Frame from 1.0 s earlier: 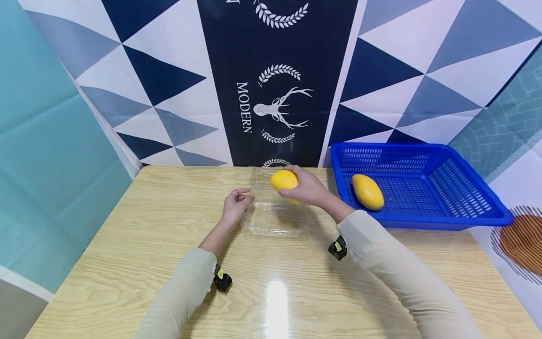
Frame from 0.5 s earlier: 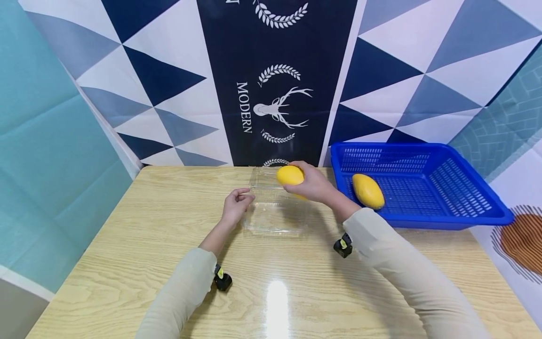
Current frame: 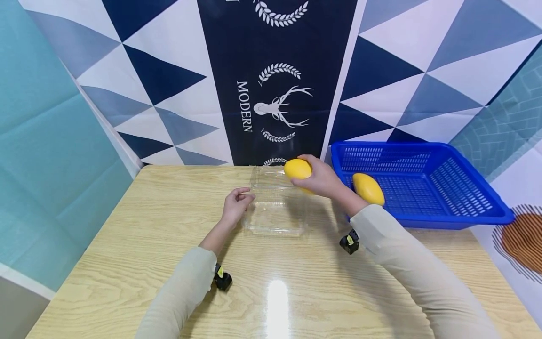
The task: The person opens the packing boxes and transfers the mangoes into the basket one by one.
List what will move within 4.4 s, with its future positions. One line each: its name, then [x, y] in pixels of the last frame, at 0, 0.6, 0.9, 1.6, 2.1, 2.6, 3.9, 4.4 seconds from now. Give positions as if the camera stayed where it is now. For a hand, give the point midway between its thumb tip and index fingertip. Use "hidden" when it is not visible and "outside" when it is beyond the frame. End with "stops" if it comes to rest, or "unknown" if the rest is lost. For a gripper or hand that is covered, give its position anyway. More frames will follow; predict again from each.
yellow mango: [301, 175] [308, 172] [311, 170] [322, 165] [328, 165] [336, 163] [360, 164] [369, 164]
right hand: [304, 168] [311, 165] [314, 163] [325, 157] [332, 156] [340, 154] [366, 154] [374, 153]

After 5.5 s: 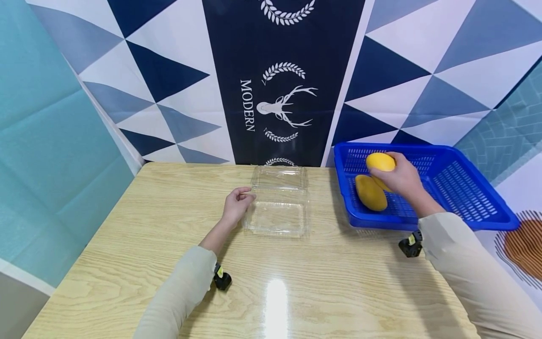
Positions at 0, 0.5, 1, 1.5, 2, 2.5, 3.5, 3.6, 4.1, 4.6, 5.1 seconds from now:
yellow mango: [383, 170] [387, 174] [391, 177] [393, 179] [397, 182] [398, 185] [400, 188] [400, 189] [401, 190] [401, 193] [400, 195]
right hand: [389, 159] [393, 162] [398, 165] [400, 167] [404, 169] [403, 173] [405, 177] [405, 178] [406, 179] stops

